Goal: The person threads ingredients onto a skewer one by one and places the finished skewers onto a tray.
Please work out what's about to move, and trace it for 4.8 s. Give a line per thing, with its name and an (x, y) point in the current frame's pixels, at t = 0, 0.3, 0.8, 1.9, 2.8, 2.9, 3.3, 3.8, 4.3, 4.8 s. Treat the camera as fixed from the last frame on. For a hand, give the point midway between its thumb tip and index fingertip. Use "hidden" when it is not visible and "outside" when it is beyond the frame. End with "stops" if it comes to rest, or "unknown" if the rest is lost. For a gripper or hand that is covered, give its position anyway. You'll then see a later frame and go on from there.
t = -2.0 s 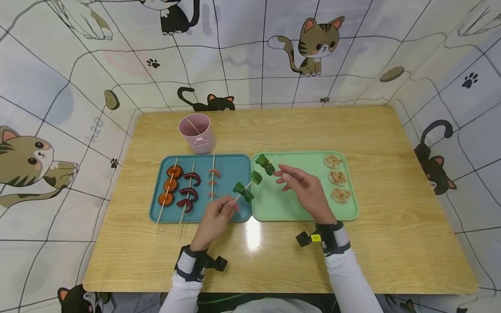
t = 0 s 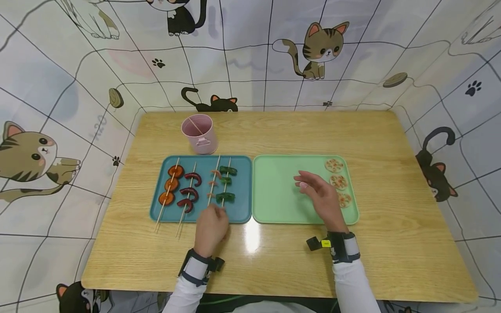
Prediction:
bamboo skewer: (196, 127) (196, 127) (196, 127) (196, 127) hidden hidden hidden (204, 123) (229, 123) (257, 158)
left hand: (226, 213) (223, 213) (219, 208) (193, 131) (199, 132) (199, 132) (199, 132) (199, 133) (191, 132) (235, 167)
right hand: (303, 178) (304, 178) (290, 172) (217, 122) (196, 125) (196, 124) (196, 123) (212, 105) (249, 106) (275, 147)

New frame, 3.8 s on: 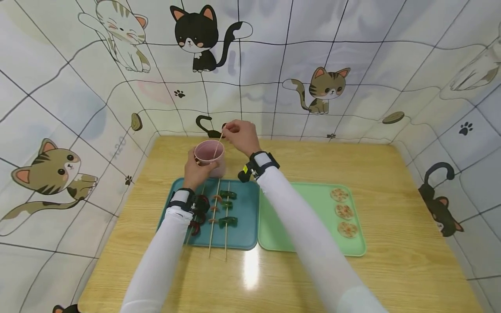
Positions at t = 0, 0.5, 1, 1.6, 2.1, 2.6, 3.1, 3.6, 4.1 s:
bamboo skewer: (218, 145) (242, 147) (267, 180) (269, 212) (270, 217) (256, 216) stops
left hand: (211, 155) (206, 153) (246, 187) (261, 220) (259, 226) (250, 226) stops
right hand: (226, 130) (261, 132) (284, 170) (286, 203) (287, 211) (326, 194) (349, 190) (344, 194) (343, 186)

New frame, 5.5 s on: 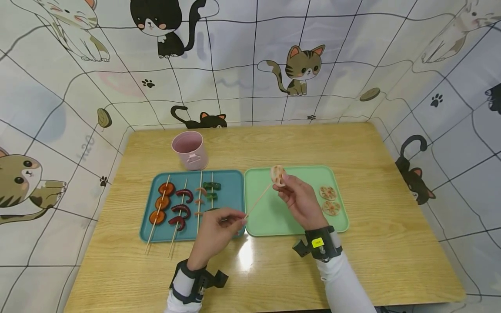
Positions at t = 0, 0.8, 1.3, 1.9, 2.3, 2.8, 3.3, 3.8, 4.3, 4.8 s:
bamboo skewer: (259, 199) (259, 200) (257, 202) (256, 204) (255, 204) (255, 207) (255, 207) (254, 209) (260, 203) (259, 206)
lotus root slice: (277, 176) (275, 179) (273, 181) (269, 185) (268, 186) (266, 189) (266, 189) (266, 192) (274, 183) (271, 184)
right hand: (285, 176) (282, 180) (279, 183) (275, 188) (274, 190) (272, 194) (272, 195) (272, 198) (278, 186) (276, 189)

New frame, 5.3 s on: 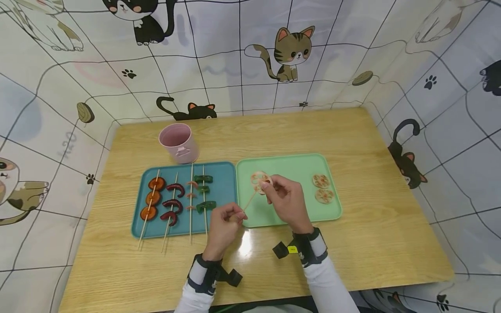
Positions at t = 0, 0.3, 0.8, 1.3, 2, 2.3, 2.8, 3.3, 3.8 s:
left hand: (247, 217) (248, 220) (249, 217) (252, 218) (257, 223) (257, 218) (245, 212) stops
right hand: (265, 188) (264, 189) (266, 180) (267, 176) (268, 175) (268, 176) (262, 183) (265, 186) (265, 189)

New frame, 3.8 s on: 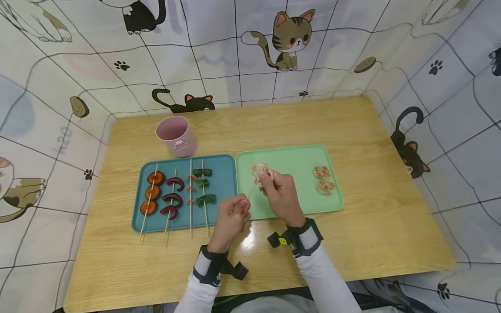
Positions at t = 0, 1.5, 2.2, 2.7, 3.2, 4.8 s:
bamboo skewer: (252, 191) hidden hidden hidden (251, 189) (261, 179)
lotus root slice: (261, 173) (247, 193) (249, 191) (250, 190) (265, 177) (256, 184)
left hand: (248, 208) (243, 197) (239, 196) (243, 197) (243, 203) (252, 199)
right hand: (265, 184) (240, 194) (243, 196) (246, 191) (267, 186) (262, 191)

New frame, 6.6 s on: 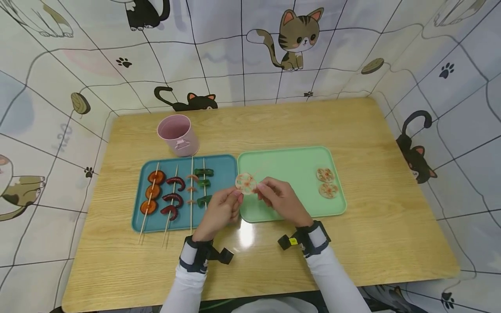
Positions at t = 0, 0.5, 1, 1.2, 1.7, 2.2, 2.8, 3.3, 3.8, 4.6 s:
bamboo skewer: (251, 178) (240, 173) (237, 174) (237, 174) (238, 176) (241, 178) (262, 179) (261, 180) (258, 183) (257, 188)
lotus root slice: (245, 183) (232, 184) (229, 186) (229, 186) (230, 187) (234, 188) (250, 191) (250, 192) (247, 194) (246, 200)
lotus root slice: (325, 176) (325, 176) (324, 176) (325, 176) (323, 174) (314, 164) (292, 162) (284, 163) (283, 167) (274, 177)
left hand: (245, 197) (232, 198) (229, 200) (230, 201) (230, 201) (233, 202) (247, 207) (247, 208) (245, 208) (246, 213)
right hand: (262, 190) (305, 167) (330, 171) (329, 173) (326, 172) (317, 164) (295, 155) (287, 159) (283, 166) (272, 178)

